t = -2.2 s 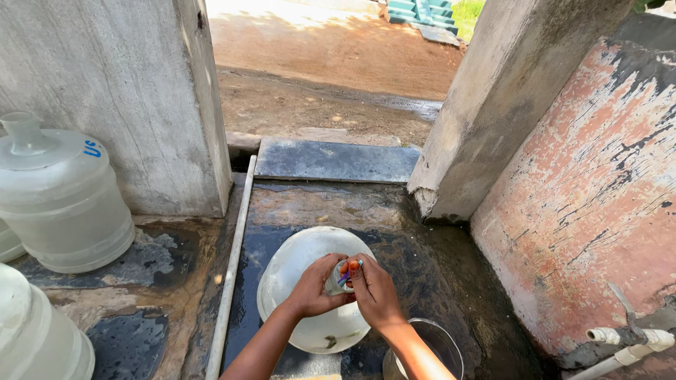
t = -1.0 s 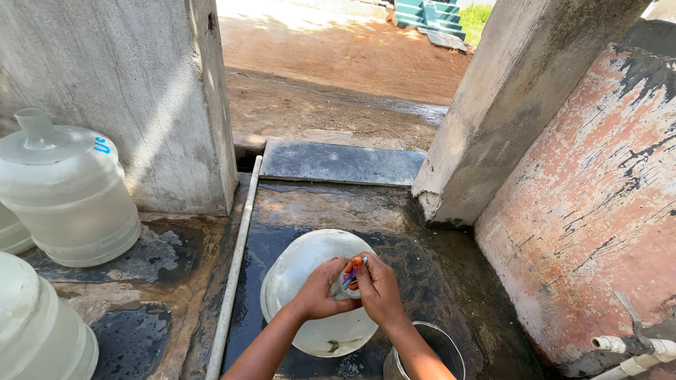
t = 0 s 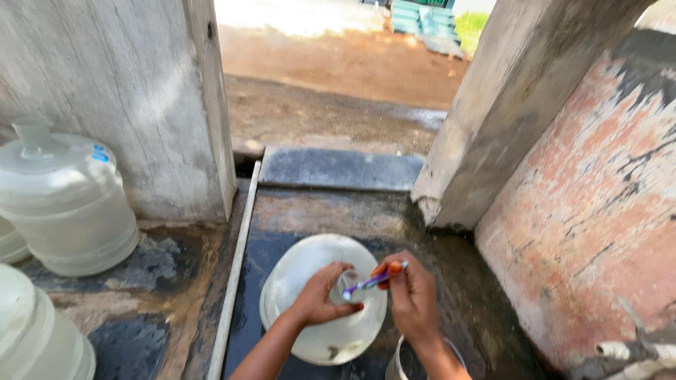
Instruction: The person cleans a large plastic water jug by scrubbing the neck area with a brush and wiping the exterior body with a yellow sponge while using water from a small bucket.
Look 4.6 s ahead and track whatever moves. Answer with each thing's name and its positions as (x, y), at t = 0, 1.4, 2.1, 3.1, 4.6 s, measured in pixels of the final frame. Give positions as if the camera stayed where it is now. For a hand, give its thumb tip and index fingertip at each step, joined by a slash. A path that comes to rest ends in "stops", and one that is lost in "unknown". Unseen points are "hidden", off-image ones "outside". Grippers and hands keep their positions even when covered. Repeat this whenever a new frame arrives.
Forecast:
purple and blue toothbrush: (374, 281) (368, 289) (345, 287) (364, 304) (362, 304)
left hand: (361, 308)/(352, 269) (353, 315)/(344, 275) (344, 313)/(344, 277) (342, 328)/(354, 286) (343, 316)/(337, 281)
right hand: (394, 262)/(381, 271) (386, 272)/(374, 281) (352, 271)/(348, 279) (376, 285)/(366, 298) (375, 293)/(368, 294)

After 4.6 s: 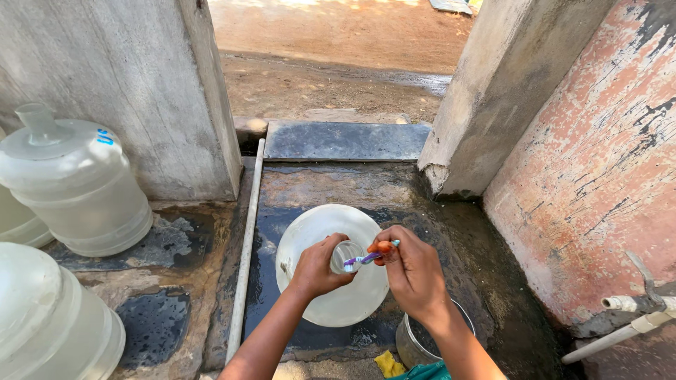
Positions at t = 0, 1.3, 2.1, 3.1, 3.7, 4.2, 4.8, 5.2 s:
large translucent plastic water jug: (333, 265) (336, 266) (331, 263) (330, 262) (331, 261) (337, 260) (342, 246) (342, 252)
purple and blue toothbrush: (371, 256) (348, 264) (345, 254) (339, 254) (342, 250) (332, 242) (376, 237) (461, 227)
left hand: (353, 273)/(346, 241) (358, 280)/(351, 240) (342, 279)/(354, 239) (334, 275)/(354, 240) (328, 273)/(348, 241) (330, 272)/(346, 247) (367, 263)/(361, 226) (358, 277)/(377, 242)
right hand: (383, 245)/(376, 247) (348, 250)/(347, 246) (347, 237)/(349, 243) (340, 234)/(343, 241) (342, 231)/(346, 240) (332, 241)/(341, 239) (395, 222)/(383, 233) (499, 212)/(484, 216)

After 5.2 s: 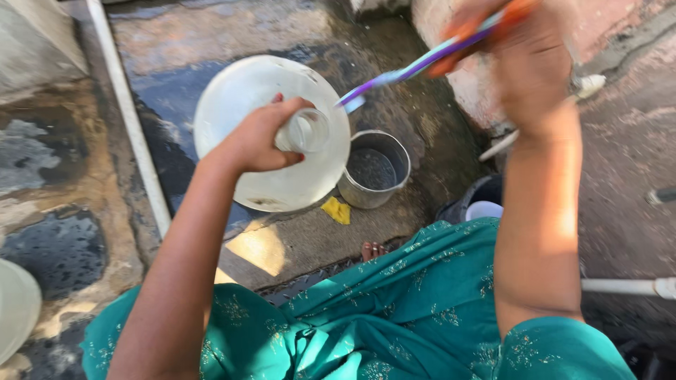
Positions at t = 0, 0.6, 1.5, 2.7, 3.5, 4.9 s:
large translucent plastic water jug: (272, 134) (286, 115) (290, 104) (298, 118) (310, 125) (303, 103)
purple and blue toothbrush: (423, 63) (386, 161) (395, 169) stops
handful of gravel: hidden hidden hidden (384, 161) (431, 112) hidden
left hand: (301, 160)/(314, 111) (316, 141)/(325, 96) (305, 139)/(312, 94) (323, 144)/(328, 102) (389, 133)/(388, 102) (339, 126)/(342, 85)
right hand: (483, 24)/(458, 36) (394, 149)/(392, 147) (353, 202)/(350, 181) (394, 149)/(391, 146) (457, 97)/(448, 92) (347, 171)/(359, 163)

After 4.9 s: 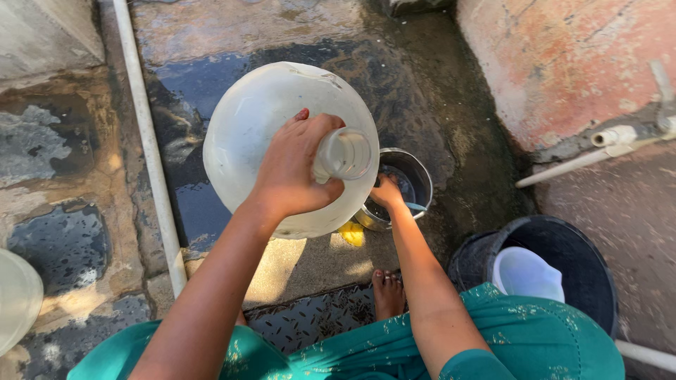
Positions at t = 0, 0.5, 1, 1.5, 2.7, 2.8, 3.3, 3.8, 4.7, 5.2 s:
large translucent plastic water jug: (290, 150) (273, 141) (281, 158) (281, 178) (308, 170) (308, 169) (307, 173) (295, 179) (199, 164) (177, 166)
yellow sponge: (352, 233) (352, 233) (352, 233) (352, 233) (352, 233) (352, 233) (352, 233) (352, 233) (337, 231) (331, 230)
handful of gravel: hidden hidden (389, 179) (424, 176) (457, 159) (460, 161) (456, 162) hidden hidden hidden
left hand: (334, 179)/(341, 130) (296, 179)/(301, 125) (315, 186)/(317, 138) (328, 197)/(331, 155) (401, 191)/(405, 149) (401, 191)/(406, 149) (404, 195)/(410, 154) (391, 194)/(391, 154) (222, 179)/(222, 125) (148, 196)/(154, 146)
right hand: (361, 186)/(376, 175) (354, 211)/(364, 189) (404, 167)/(392, 167) (438, 166)/(435, 163) (492, 142)/(476, 137) (492, 147)/(477, 140) (501, 165)/(468, 141) (518, 136)/(502, 127) (326, 214)/(325, 206) (336, 230)/(338, 225)

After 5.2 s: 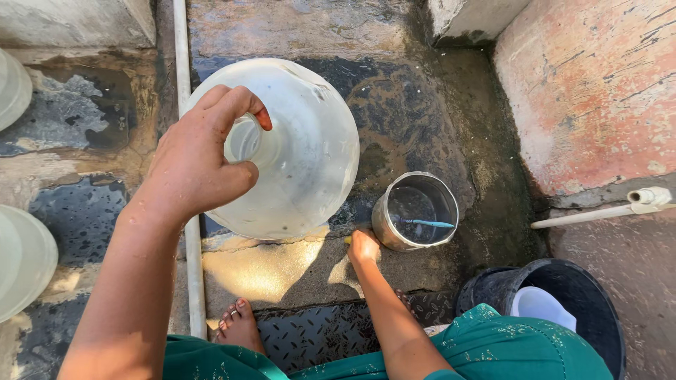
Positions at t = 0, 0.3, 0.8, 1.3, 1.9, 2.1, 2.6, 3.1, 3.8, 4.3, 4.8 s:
large translucent plastic water jug: (272, 149) (263, 162) (267, 198) (280, 224) (272, 230) (270, 218) (281, 227) (275, 216) (262, 201) (260, 180) (266, 168)
yellow sponge: (349, 240) (360, 193) (368, 172) (345, 220) (309, 204) (273, 257) (305, 147) (299, 157) (368, 166) (360, 139) (360, 134)
left hand: (240, 173)/(257, 126) (234, 167)/(257, 134) (270, 186)/(287, 162) (280, 210)/(301, 187) (252, 181)/(233, 174) (240, 178)/(225, 171) (254, 193)/(245, 186) (229, 179)/(213, 169) (171, 178)/(157, 177) (161, 157)/(137, 162) (153, 145)/(136, 144)
right hand: (354, 241)/(356, 236) (364, 178)/(362, 188) (373, 107)/(387, 101) (371, 160)/(371, 140) (326, 172)/(339, 132) (305, 207)/(305, 157) (328, 102)/(326, 104) (315, 133)/(319, 103) (359, 162)/(363, 151) (347, 143)/(346, 142) (397, 158)/(355, 166)

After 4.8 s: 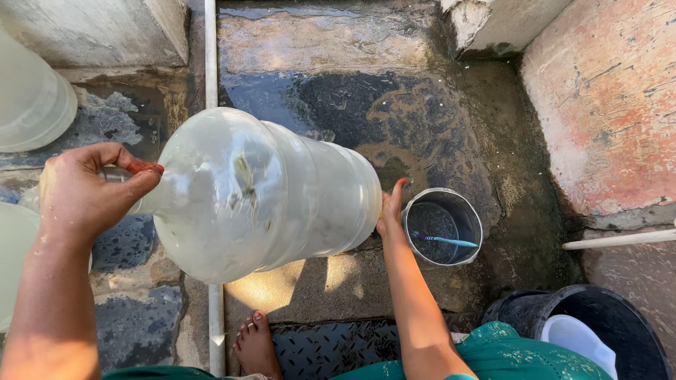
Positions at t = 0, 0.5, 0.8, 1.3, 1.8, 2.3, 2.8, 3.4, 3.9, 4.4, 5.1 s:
large translucent plastic water jug: (264, 196) (264, 187) (261, 188) (258, 193) (256, 197) (271, 214) (258, 226) (252, 209) (261, 188) (265, 192) (262, 184)
yellow sponge: (356, 161) (355, 158) (360, 168) (340, 155) (274, 246) (245, 227) (260, 146) (368, 195) (367, 179) (382, 187) (381, 188)
left hand: (151, 177)/(135, 176) (158, 162)/(135, 168) (156, 162)/(135, 168) (163, 169)/(146, 160) (180, 149)/(150, 164) (190, 170)/(172, 174) (198, 174)/(183, 172) (161, 183)/(149, 180) (154, 170)/(145, 167) (148, 154)/(135, 156) (138, 153)/(120, 161)
right hand: (405, 180)/(364, 186) (351, 172)/(355, 157) (363, 181)/(358, 160) (347, 164)/(341, 148) (250, 277)/(282, 221) (226, 297)/(230, 242) (234, 208)/(244, 150) (369, 211)/(371, 182) (364, 195)/(367, 170) (411, 185)/(377, 180) (367, 197)/(386, 180)

